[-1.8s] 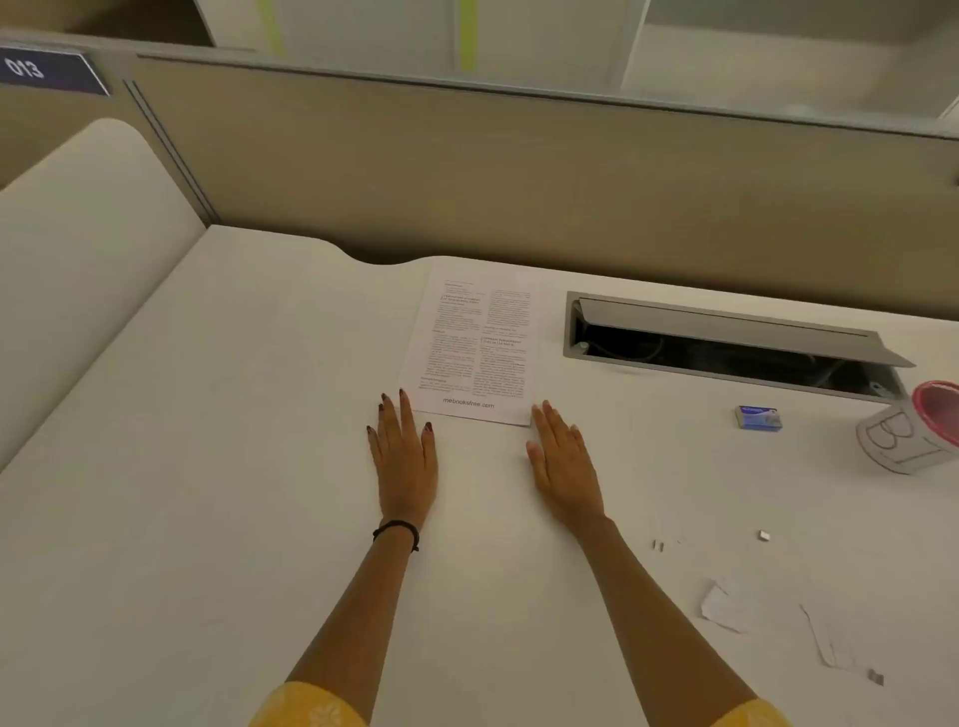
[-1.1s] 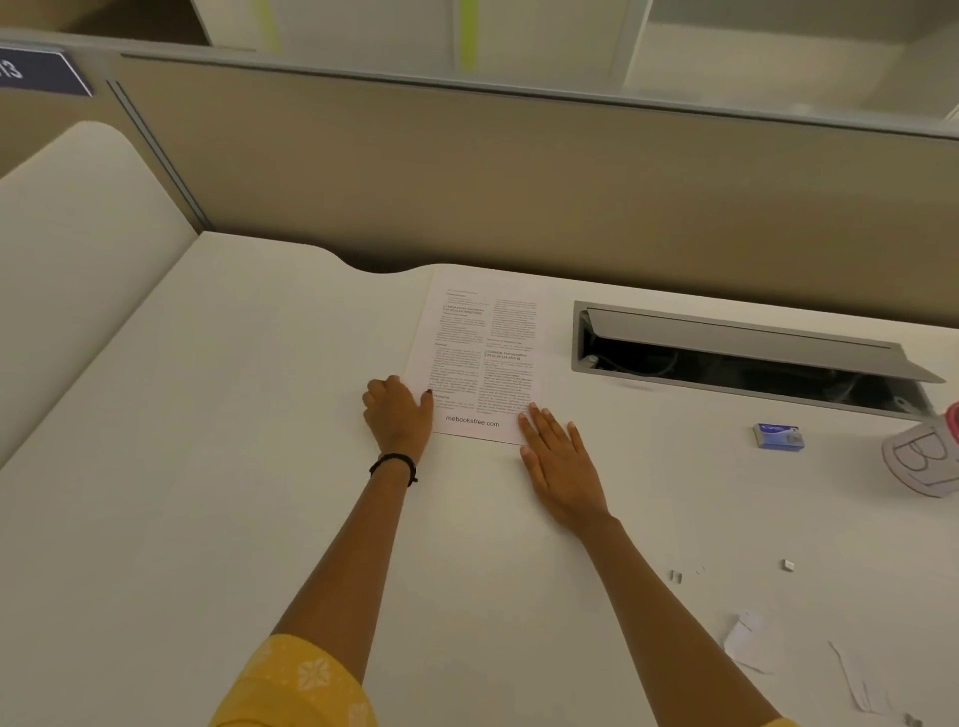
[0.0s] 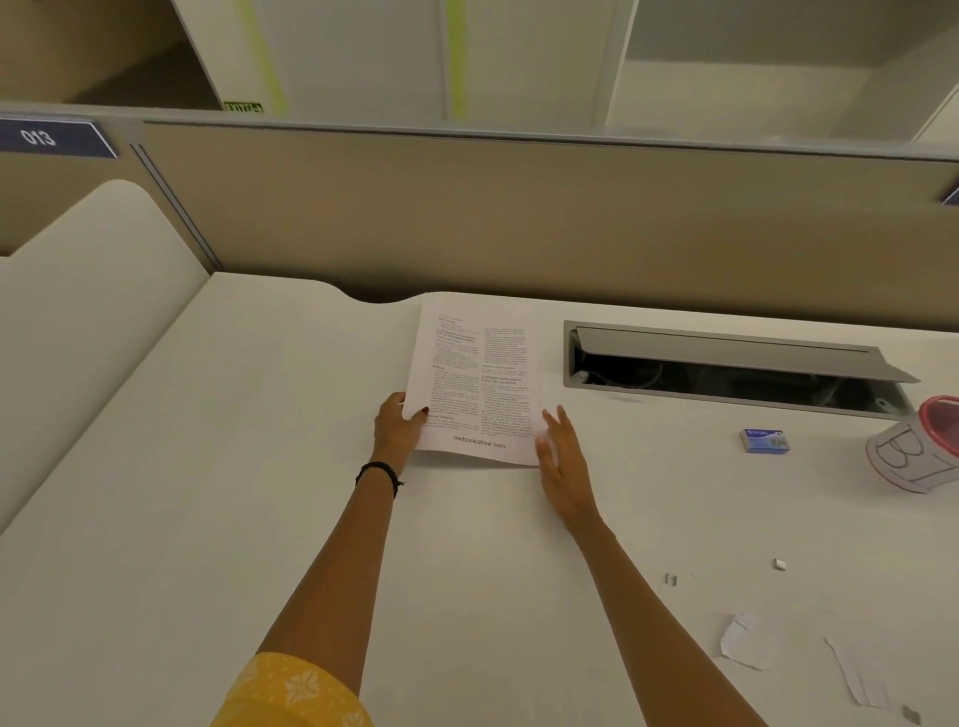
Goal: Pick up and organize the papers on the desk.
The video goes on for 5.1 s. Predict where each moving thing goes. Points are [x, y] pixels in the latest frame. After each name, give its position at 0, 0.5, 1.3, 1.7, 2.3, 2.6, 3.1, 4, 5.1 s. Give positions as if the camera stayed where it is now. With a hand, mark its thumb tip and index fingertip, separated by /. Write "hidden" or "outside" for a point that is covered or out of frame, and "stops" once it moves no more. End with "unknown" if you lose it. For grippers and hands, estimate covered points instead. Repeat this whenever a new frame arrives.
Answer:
stack of printed papers: [478, 381] [516, 399] [560, 607] outside outside [608, 721] [610, 701] [620, 667] [611, 697]
left hand: [426, 408]/[416, 398] [447, 432]/[441, 412] [497, 573]/[499, 539] [513, 635]/[520, 628] [512, 643]/[499, 583] [484, 611]/[494, 578] [515, 591]/[455, 528] [482, 528]/[447, 469] [484, 541]/[506, 535]
right hand: [538, 436]/[546, 409] [572, 436]/[571, 425] [630, 616]/[624, 593] [662, 680]/[662, 641] [698, 663]/[709, 633] [694, 626]/[705, 624] [710, 591]/[701, 592] [751, 570]/[750, 572] [733, 601]/[747, 603]

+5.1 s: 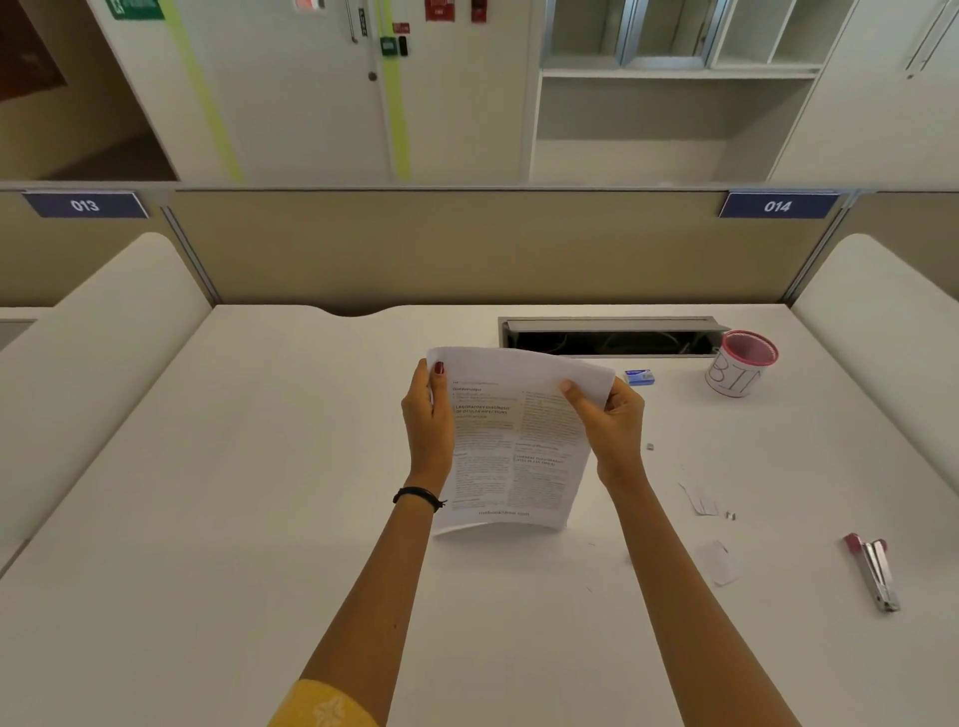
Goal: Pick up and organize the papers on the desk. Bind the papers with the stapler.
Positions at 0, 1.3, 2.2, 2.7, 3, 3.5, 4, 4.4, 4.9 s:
stack of printed papers: [514, 438] [514, 460] [568, 472] [623, 461] [654, 488] [706, 528] [700, 523] [713, 524] [696, 516]
metal stapler with pink tip: [874, 571] [874, 571] [874, 571] [874, 571] [874, 571] [876, 553] [868, 544] [878, 523] [832, 513]
left hand: [443, 371]/[454, 372] [470, 366]/[466, 368] [560, 383]/[557, 373] [659, 388]/[655, 385] [719, 423]/[710, 428] [771, 467]/[762, 470] [764, 456]/[753, 457] [774, 456]/[766, 456] [749, 447]/[742, 446]
right hand: [566, 381]/[571, 377] [613, 350]/[589, 358] [589, 363]/[581, 355] [728, 382]/[714, 378] [840, 497]/[839, 484] [850, 540]/[877, 547] [874, 510]/[879, 515] [870, 491]/[864, 500] [836, 466]/[812, 492]

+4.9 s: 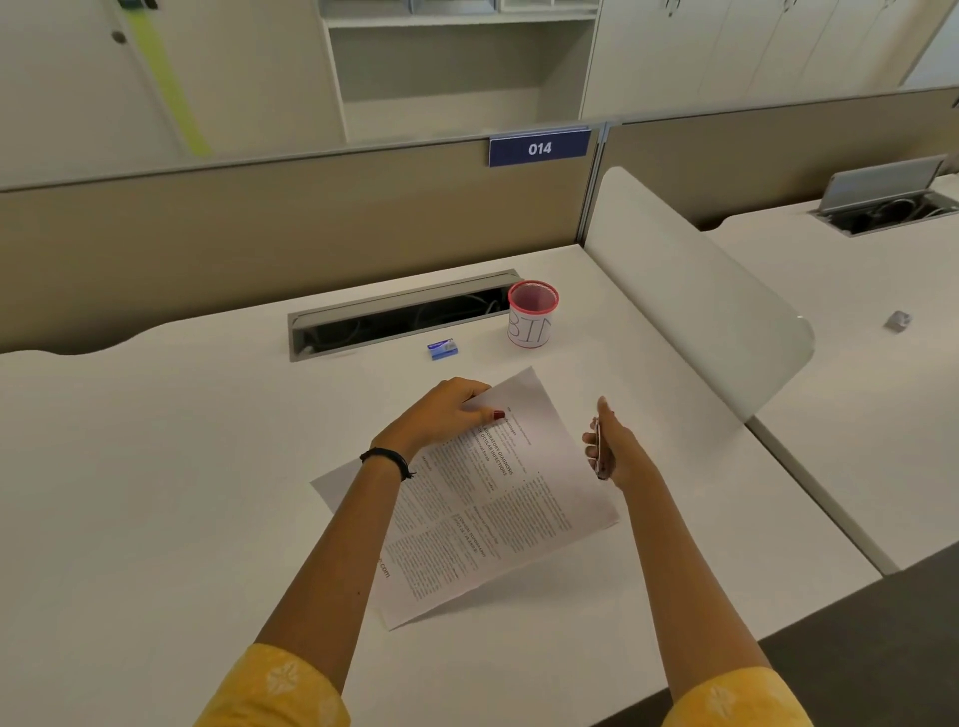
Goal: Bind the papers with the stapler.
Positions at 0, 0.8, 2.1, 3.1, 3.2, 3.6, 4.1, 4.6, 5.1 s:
stack of printed papers: [468, 495] [326, 514] [220, 604] [245, 591] [253, 584] [261, 576] [318, 550] [356, 530] [344, 549]
metal stapler with pink tip: [601, 447] [408, 418] [241, 513] [285, 496] [292, 492] [377, 462] [573, 492] [619, 490] [622, 494]
left hand: [504, 410]/[506, 408] [325, 407]/[317, 436] [241, 482]/[234, 495] [256, 471]/[260, 470] [261, 467]/[264, 466] [274, 449]/[285, 433] [314, 423]/[326, 393] [335, 413]/[339, 382] [323, 426]/[329, 396]
right hand: [601, 401]/[587, 430] [428, 397]/[415, 404] [262, 469]/[258, 473] [305, 456]/[290, 450] [314, 449]/[297, 443] [380, 426]/[376, 418] [561, 484]/[573, 501] [606, 482]/[620, 494] [599, 476]/[619, 454]

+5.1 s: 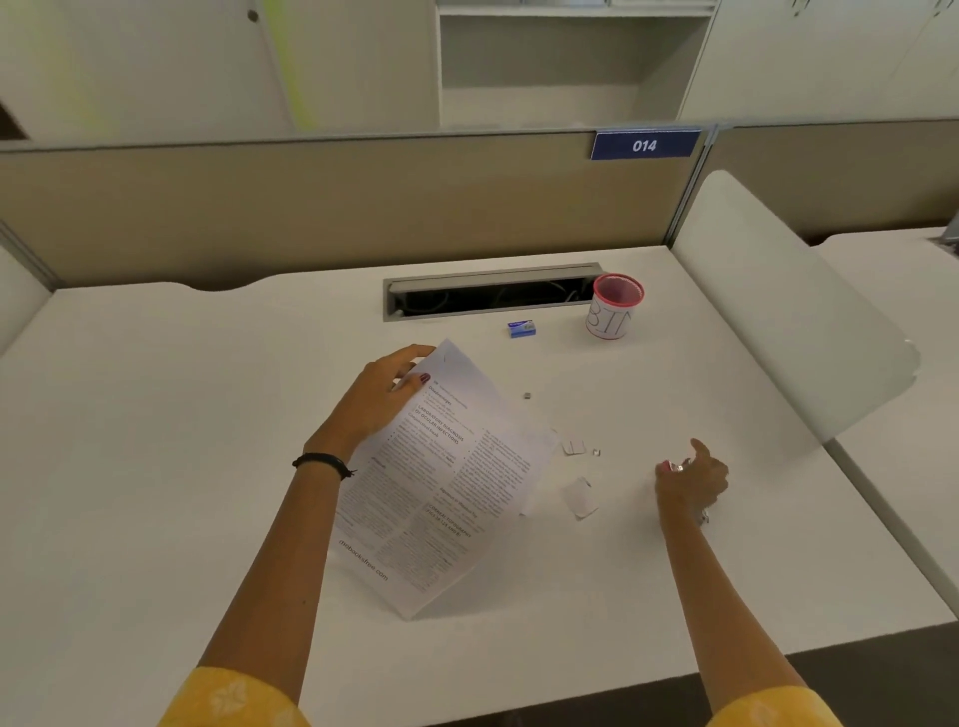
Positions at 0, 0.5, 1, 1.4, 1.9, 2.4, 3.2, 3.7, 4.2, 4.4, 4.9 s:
stack of printed papers: [435, 480] [404, 513] [361, 500] [336, 470] [346, 448] [342, 441] [340, 342] [339, 338] [344, 347] [336, 360] [311, 355]
left hand: [430, 371]/[436, 347] [414, 396]/[424, 396] [377, 385]/[386, 383] [378, 396]/[373, 352] [370, 386]/[356, 336] [348, 369]/[344, 340] [232, 279]/[235, 269] [292, 335]/[253, 308] [285, 375]/[271, 354] [278, 385]/[268, 366] [276, 395]/[263, 367]
right hand: [663, 467]/[686, 449] [420, 382]/[422, 382] [398, 369]/[397, 366] [387, 338]/[396, 349] [391, 339]/[396, 324] [380, 323]/[383, 317] [399, 348]/[399, 337] [383, 327]/[382, 329] [379, 323]/[383, 321] [377, 339]/[374, 333] [356, 386]/[355, 369]

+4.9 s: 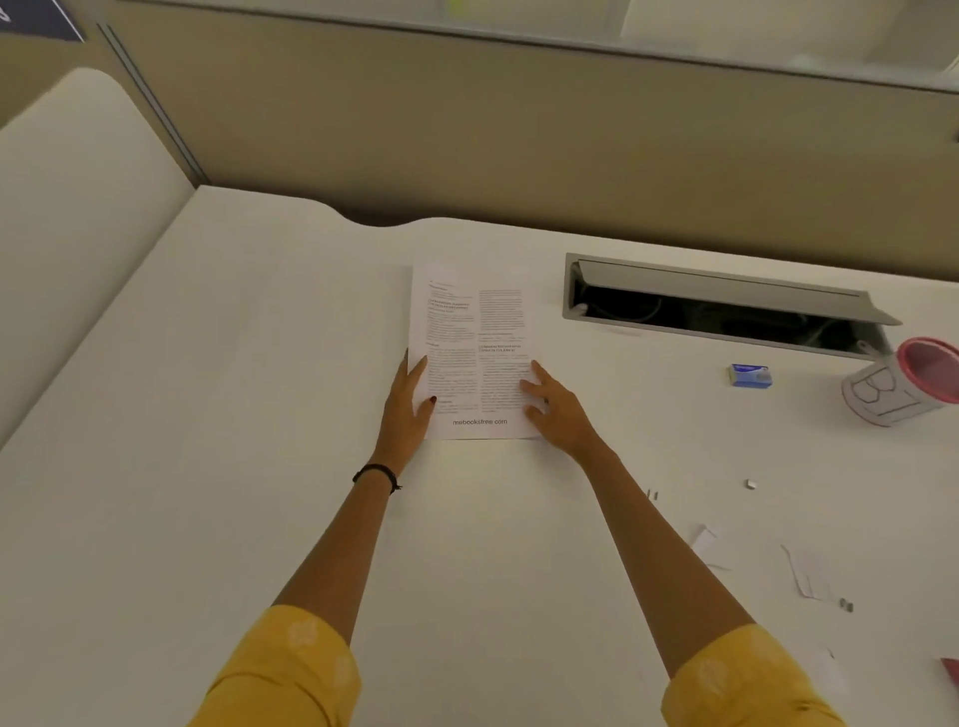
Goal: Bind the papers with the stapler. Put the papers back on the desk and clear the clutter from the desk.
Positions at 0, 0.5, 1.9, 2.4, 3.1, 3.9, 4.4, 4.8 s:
stack of printed papers: [478, 352] [482, 315] stops
curled white paper scrap: [719, 646] [719, 646] [719, 646] [719, 646] [788, 608] [864, 567] [953, 407] hidden
left hand: [432, 396]/[422, 356] [437, 348]/[429, 320] [456, 459]/[452, 429] [495, 528]/[498, 497] [580, 549]/[575, 510] [596, 496]/[590, 460] [616, 455]/[611, 424] [619, 448]/[617, 417]
right hand: [527, 409]/[526, 382] [525, 371]/[530, 339] [545, 485]/[561, 440] [648, 596]/[622, 554] [762, 635]/[793, 617] [857, 559]/[847, 544] [954, 408]/[957, 399] [914, 371]/[917, 361]

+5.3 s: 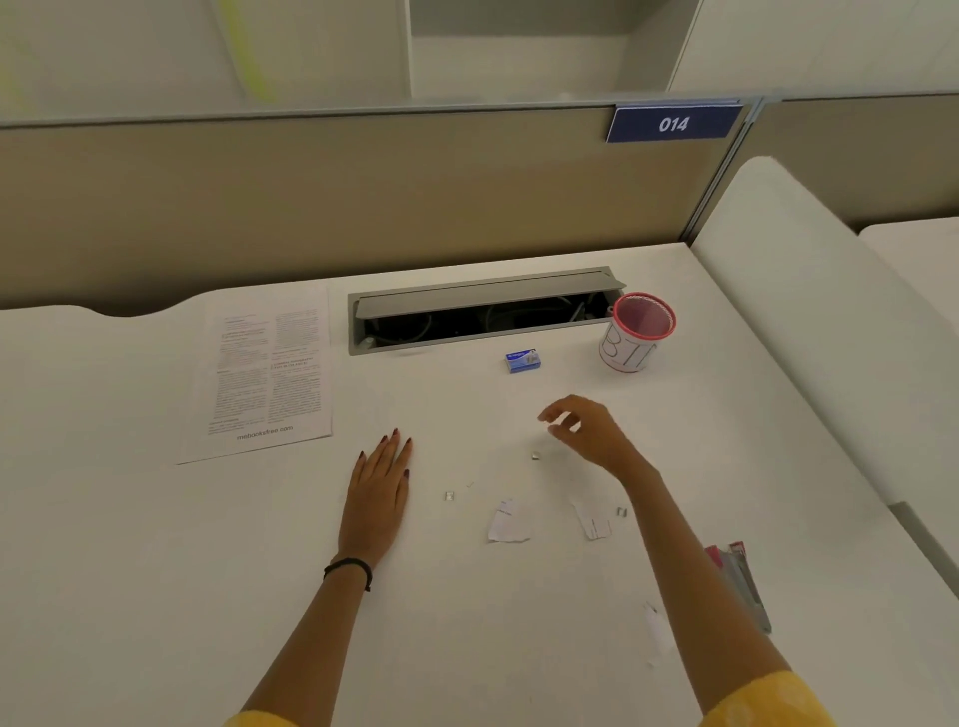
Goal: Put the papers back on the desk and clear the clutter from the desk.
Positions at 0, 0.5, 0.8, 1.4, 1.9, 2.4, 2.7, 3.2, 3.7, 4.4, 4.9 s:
wide torn white paper scrap: [509, 522] [508, 530] [551, 472] [658, 319] hidden hidden hidden hidden hidden hidden hidden
narrow torn white paper scrap: [592, 519] [592, 519] [592, 519] [592, 519] [592, 519] [592, 519] [592, 520] [593, 521] [608, 441] [648, 322] hidden
left hand: [404, 471]/[405, 441] [399, 495]/[399, 464] [400, 494]/[400, 461] [407, 477]/[403, 445] [407, 473]/[403, 444] [407, 489]/[402, 460] [404, 496]/[402, 473] [402, 501]/[406, 472] [404, 472]/[407, 444] [406, 463]/[409, 433] [403, 473]/[407, 444]
right hand: [553, 428]/[543, 421] [501, 535]/[498, 526] [565, 464]/[555, 462] [666, 334]/[668, 309] [654, 325]/[650, 316] [582, 488]/[586, 466] [575, 529]/[583, 498] [577, 526]/[593, 520] [616, 427]/[611, 425] [646, 336]/[648, 309] [642, 525]/[634, 498]

